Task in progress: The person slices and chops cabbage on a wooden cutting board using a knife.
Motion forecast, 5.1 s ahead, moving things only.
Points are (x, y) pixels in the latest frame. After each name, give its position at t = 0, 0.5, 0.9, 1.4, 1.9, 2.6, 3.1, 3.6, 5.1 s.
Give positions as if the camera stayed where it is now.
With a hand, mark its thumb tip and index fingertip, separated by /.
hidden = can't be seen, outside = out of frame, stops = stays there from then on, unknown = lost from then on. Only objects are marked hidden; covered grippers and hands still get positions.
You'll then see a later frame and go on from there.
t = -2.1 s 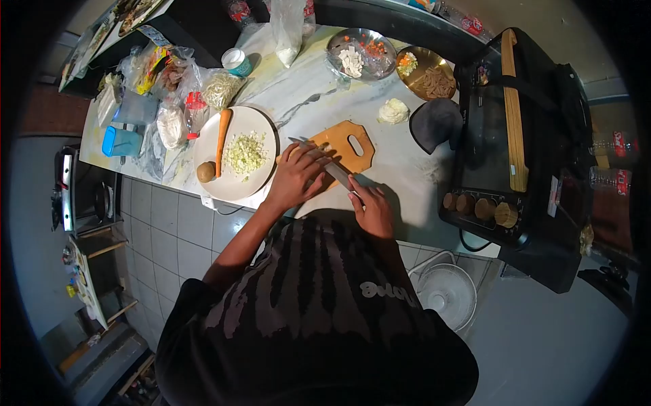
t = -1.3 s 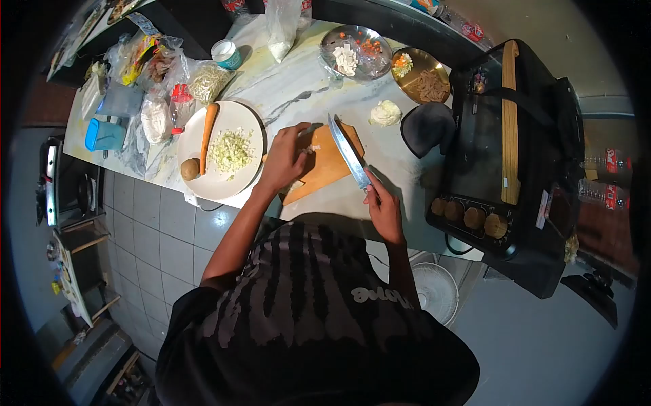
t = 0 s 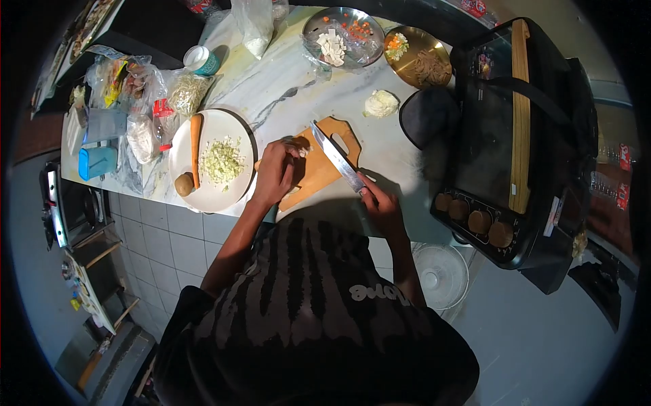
large kitchen knife: (341, 163) (341, 167) (333, 171) (328, 173) (305, 179) (264, 172) (331, 169) (331, 177) (287, 160)
left hand: (287, 162)/(294, 151) (290, 164)/(299, 148) (302, 154)/(299, 146) (297, 153)/(292, 147) (293, 196)/(279, 163) (243, 176)/(211, 161) (217, 165)/(210, 161) (291, 159)/(284, 157) (241, 168)/(222, 158)
right hand: (364, 188)/(360, 171) (363, 191)/(360, 174) (351, 195)/(349, 176) (346, 193)/(343, 175) (332, 193)/(323, 174) (289, 176)/(278, 160) (357, 190)/(352, 172) (353, 196)/(348, 178) (309, 179)/(306, 160)

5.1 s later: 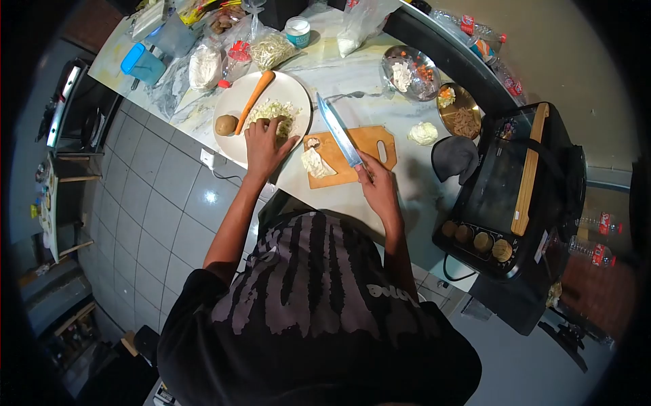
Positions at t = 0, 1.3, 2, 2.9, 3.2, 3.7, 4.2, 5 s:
large kitchen knife: (344, 141) (335, 146) (343, 166) (375, 167) (385, 155) (387, 151) (369, 130) (363, 161)
flat wedge of cabbage: (316, 163) (316, 163) (316, 163) (329, 166) (347, 147) (348, 152) (345, 147) (347, 147)
left hand: (295, 133)/(282, 116) (281, 156)/(268, 125) (265, 150)/(264, 138) (319, 163)/(329, 160) (347, 136)/(360, 136) (332, 155)/(344, 152) (330, 159)/(346, 149) (349, 154)/(350, 143)
right hand: (357, 164)/(359, 148) (340, 178)/(343, 165) (341, 197)/(348, 187) (364, 196)/(373, 189) (372, 182)/(375, 178) (374, 173)/(373, 173) (352, 150)/(369, 148) (369, 194)/(375, 178)

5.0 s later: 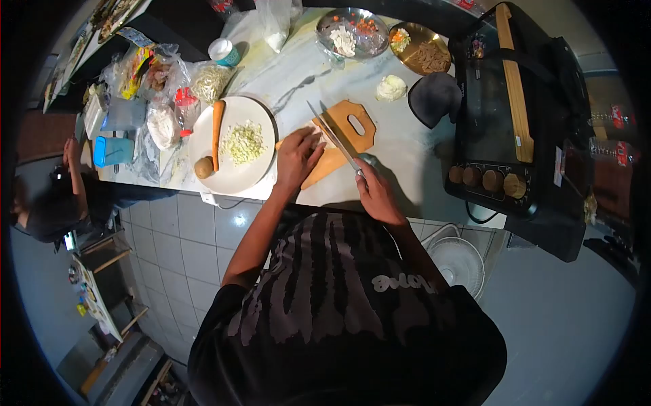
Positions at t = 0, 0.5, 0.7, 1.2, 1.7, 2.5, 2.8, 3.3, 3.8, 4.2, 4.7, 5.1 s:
large kitchen knife: (339, 144) (354, 147) (351, 145) (348, 155) (345, 146) (318, 93) (320, 93) (335, 137) (338, 156) (334, 147) stops
left hand: (322, 143)/(318, 132) (324, 140)/(317, 128) (329, 139)/(319, 130) (332, 143)/(316, 125) (320, 143)/(315, 135) (322, 145)/(313, 126) (321, 143)/(313, 127) (322, 144)/(318, 135) (322, 151)/(323, 140) (318, 151)/(319, 140) (318, 152)/(320, 141) (326, 106)/(323, 87)
right hand: (358, 174)/(357, 156) (362, 178)/(365, 159) (361, 181)/(366, 159) (356, 194)/(363, 167) (352, 181)/(357, 167) (324, 131)/(331, 121) (326, 132)/(333, 121) (353, 169)/(351, 145) (361, 191)/(354, 169) (361, 183)/(351, 158) (357, 177)/(346, 152) (358, 178)/(346, 151)

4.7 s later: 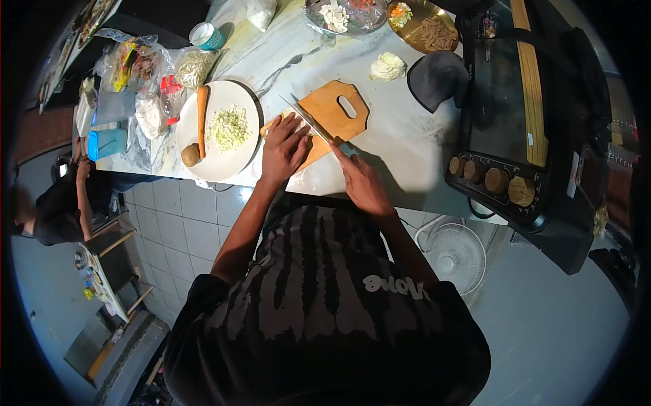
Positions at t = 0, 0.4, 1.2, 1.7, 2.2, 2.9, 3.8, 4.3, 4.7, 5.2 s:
large kitchen knife: (318, 129) (320, 133) (319, 133) (315, 122) (308, 116) (309, 123) (323, 137) stops
left hand: (304, 137)/(306, 126) (307, 89)/(303, 68) (340, 78)/(327, 46) (296, 127)/(298, 115) (298, 127)/(297, 117) (304, 132)/(296, 119) stops
right hand: (345, 165)/(333, 138) (348, 165)/(333, 136) (347, 165)/(333, 144) (344, 164)/(332, 134) (340, 153)/(329, 126) (338, 153)/(326, 128) (354, 180)/(347, 158) (346, 178)/(341, 153) (347, 172)/(338, 146) (354, 172)/(344, 148)

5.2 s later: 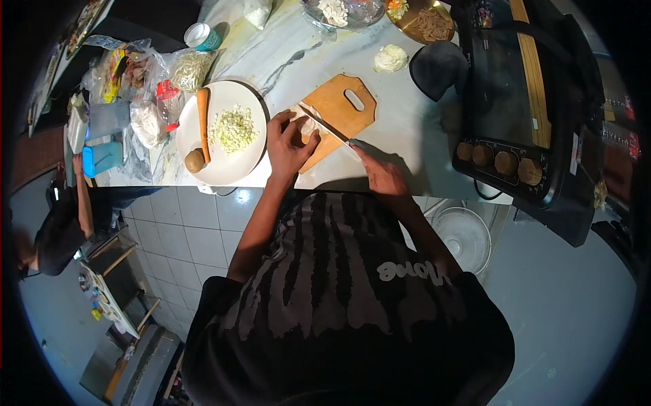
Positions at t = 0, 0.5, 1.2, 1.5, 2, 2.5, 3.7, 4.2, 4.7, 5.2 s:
large kitchen knife: (331, 129) (334, 126) (278, 87) (276, 86) (307, 65) (325, 73) (357, 73) (345, 81) (355, 77) (356, 80)
flat wedge of cabbage: (307, 126) (311, 128) (311, 137) (312, 137) (313, 142) stops
left hand: (314, 131)/(304, 116) (315, 133)/(310, 120) (313, 135)/(312, 127) (311, 134)/(309, 126) (312, 128)/(305, 120) (312, 109)/(307, 102) (314, 107)/(311, 105) (306, 105)/(294, 103) (301, 113)/(290, 102) (310, 116)/(292, 105)
right hand: (366, 164)/(355, 141) (368, 161)/(359, 138) (310, 109)/(308, 98) (305, 105)/(309, 98) (322, 108)/(326, 94) (324, 111)/(331, 103) (328, 108)/(337, 101) (315, 115)/(323, 116) (315, 109)/(323, 107) (314, 114)/(333, 107)

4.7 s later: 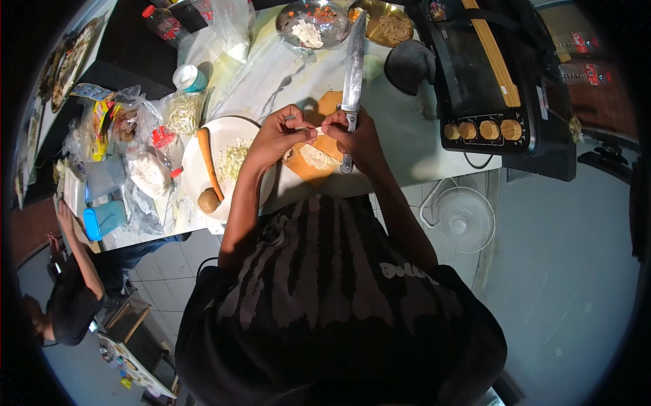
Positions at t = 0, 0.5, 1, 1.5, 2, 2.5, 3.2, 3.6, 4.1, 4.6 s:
large kitchen knife: (352, 89) (351, 92) (346, 96) (339, 94) (340, 132) (340, 134) stops
thin cabbage strip: (319, 130) (320, 127) (320, 132) (325, 124) (321, 121) (320, 124) (317, 124) (311, 124) (309, 122) (307, 128)
left hand: (311, 131)/(299, 123) (317, 133)/(299, 125) (321, 133)/(308, 129) (323, 125)/(321, 117) (325, 124)/(324, 118) (325, 123)/(324, 118) (323, 123)/(321, 117) stops
right hand: (324, 124)/(330, 121) (321, 130)/(336, 120) (323, 132)/(335, 123) (334, 123)/(344, 121) (359, 164)/(355, 150) (359, 167)/(353, 151) (355, 165)/(351, 142) stops

